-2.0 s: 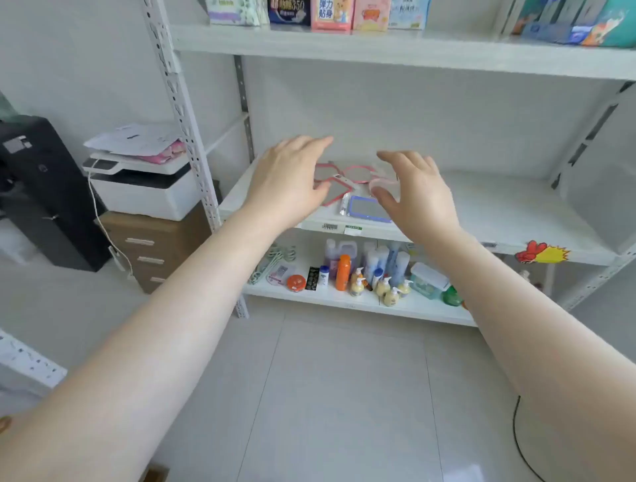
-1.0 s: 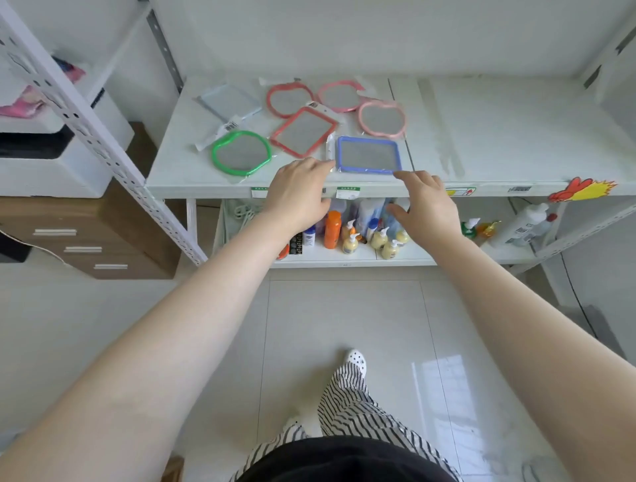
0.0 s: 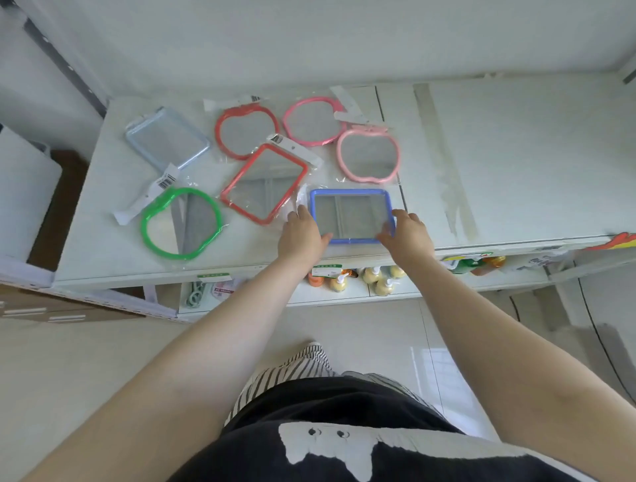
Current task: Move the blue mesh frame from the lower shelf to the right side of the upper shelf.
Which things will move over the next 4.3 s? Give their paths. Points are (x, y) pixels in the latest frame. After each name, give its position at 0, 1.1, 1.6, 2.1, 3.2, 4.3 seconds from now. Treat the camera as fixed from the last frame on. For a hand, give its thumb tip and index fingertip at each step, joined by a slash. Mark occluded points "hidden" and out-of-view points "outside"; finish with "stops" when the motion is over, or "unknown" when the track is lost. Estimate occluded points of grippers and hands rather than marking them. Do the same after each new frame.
blue rectangular mirror frame: (351, 216) (397, 212) (440, 228) (558, 282) outside outside
left hand: (329, 232)/(301, 211) (364, 209)/(346, 197) (425, 279)/(421, 274) (546, 334)/(530, 321) outside outside
right hand: (381, 234)/(392, 216) (458, 203)/(460, 215) (495, 273)/(498, 278) (629, 347)/(630, 354) outside outside

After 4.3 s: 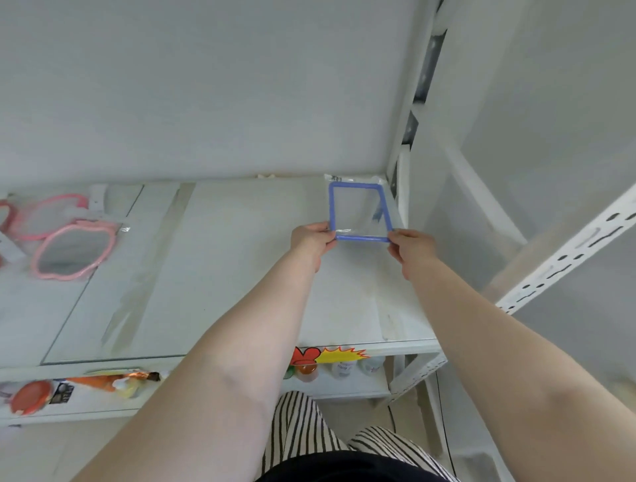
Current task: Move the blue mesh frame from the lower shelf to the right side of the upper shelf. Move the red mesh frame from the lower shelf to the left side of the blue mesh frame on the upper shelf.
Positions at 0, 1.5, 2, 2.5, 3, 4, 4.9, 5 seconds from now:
left hand: (336, 238)/(331, 229) (331, 224)/(320, 212) (249, 252)/(247, 228) outside outside outside outside outside
right hand: (389, 235)/(392, 232) (377, 225)/(393, 223) (298, 248)/(302, 229) (97, 334)/(98, 301) outside outside outside outside

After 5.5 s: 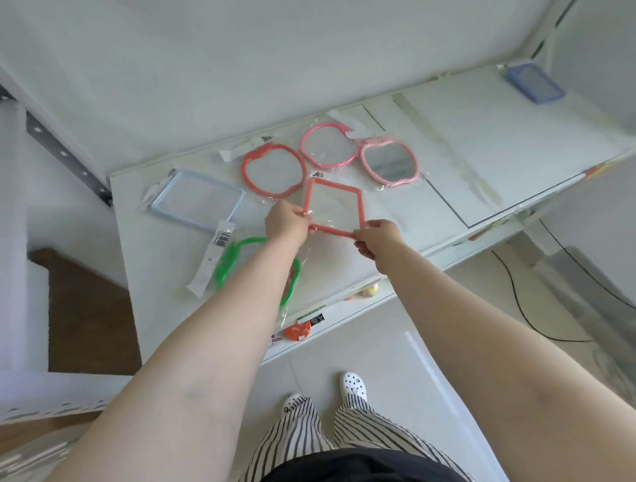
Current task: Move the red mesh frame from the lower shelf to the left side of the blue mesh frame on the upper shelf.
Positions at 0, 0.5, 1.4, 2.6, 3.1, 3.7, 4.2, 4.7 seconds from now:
red rectangular mirror frame: (334, 208) (411, 213) (631, 257) outside (589, 126) (519, 105) (491, 103) (476, 104)
left hand: (309, 216)/(306, 213) (399, 244)/(391, 237) (629, 289)/(635, 284) outside (620, 135)/(629, 132) (564, 105)/(558, 105) (529, 103)/(521, 105) (508, 105)/(498, 106)
right hand: (357, 234)/(362, 225) (458, 248)/(460, 239) outside outside outside (589, 101)/(580, 101) (556, 95)/(548, 93) (540, 94)/(531, 94)

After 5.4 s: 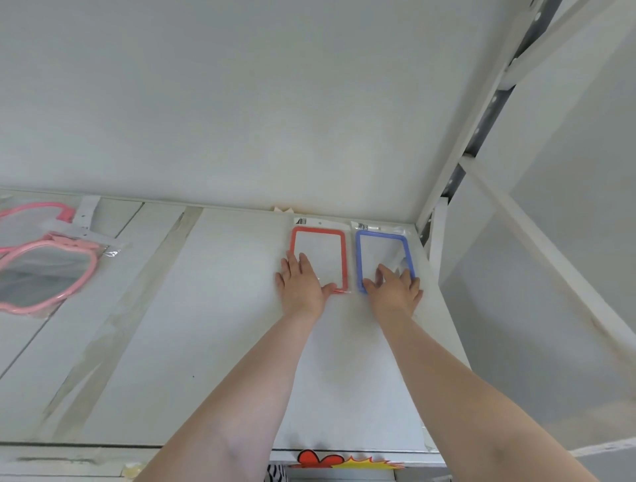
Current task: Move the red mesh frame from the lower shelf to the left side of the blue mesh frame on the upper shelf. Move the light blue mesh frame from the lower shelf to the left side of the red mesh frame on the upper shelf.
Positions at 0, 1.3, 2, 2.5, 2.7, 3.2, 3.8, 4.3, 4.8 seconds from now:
left hand: (331, 281)/(297, 251) (286, 293)/(291, 268) outside outside outside outside outside outside outside
right hand: (367, 280)/(377, 274) (334, 285)/(339, 274) (19, 433)/(32, 385) outside outside outside outside outside outside

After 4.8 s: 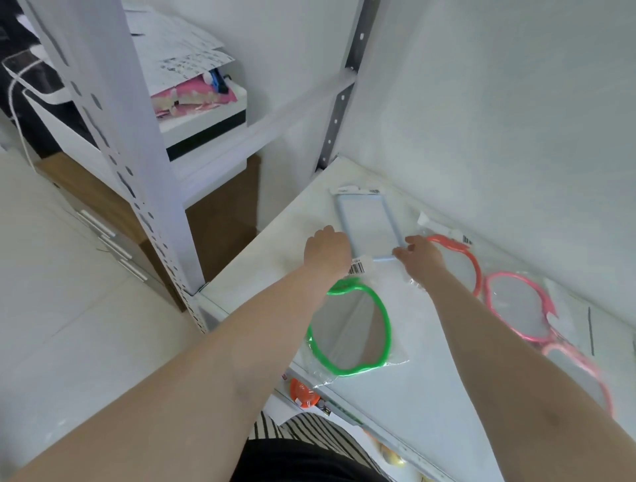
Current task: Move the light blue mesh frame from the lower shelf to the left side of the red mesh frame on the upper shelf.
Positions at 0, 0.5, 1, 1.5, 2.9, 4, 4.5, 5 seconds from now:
light blue rectangular mirror frame: (369, 226) (371, 209) (371, 211) (366, 360) outside outside outside outside
left hand: (337, 248)/(336, 243) (348, 221)/(350, 220) (338, 225)/(334, 213) (309, 383)/(314, 353) outside outside outside outside
right hand: (395, 249)/(408, 240) (394, 238)/(398, 227) (395, 251)/(403, 237) (373, 451)/(395, 425) outside outside outside outside

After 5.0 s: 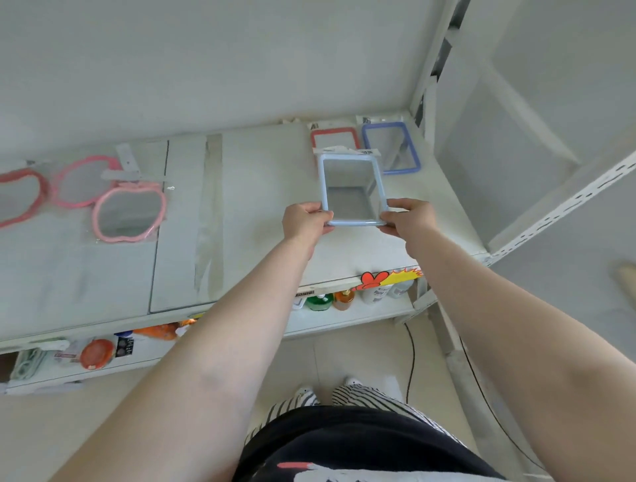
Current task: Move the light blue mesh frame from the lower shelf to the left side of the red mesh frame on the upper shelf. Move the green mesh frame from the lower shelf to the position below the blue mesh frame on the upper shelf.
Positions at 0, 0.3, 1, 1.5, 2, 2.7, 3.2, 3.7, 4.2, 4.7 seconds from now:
light blue rectangular mirror frame: (353, 189) (313, 171) (277, 157) (281, 164) (289, 161) stops
left hand: (331, 216)/(322, 207) (294, 199)/(283, 192) (256, 177)/(252, 173) (288, 170)/(258, 156) (302, 174)/(273, 159) (329, 174)/(309, 156) (329, 165)/(314, 146) (278, 214)/(271, 191) (132, 321)/(126, 292) outside
right hand: (383, 219)/(387, 206) (344, 188)/(345, 177) (299, 172)/(305, 162) (328, 166)/(338, 150) (329, 171)/(339, 158) (370, 163)/(378, 154) (366, 156)/(375, 143) (314, 199)/(308, 181) (184, 283)/(178, 262) outside

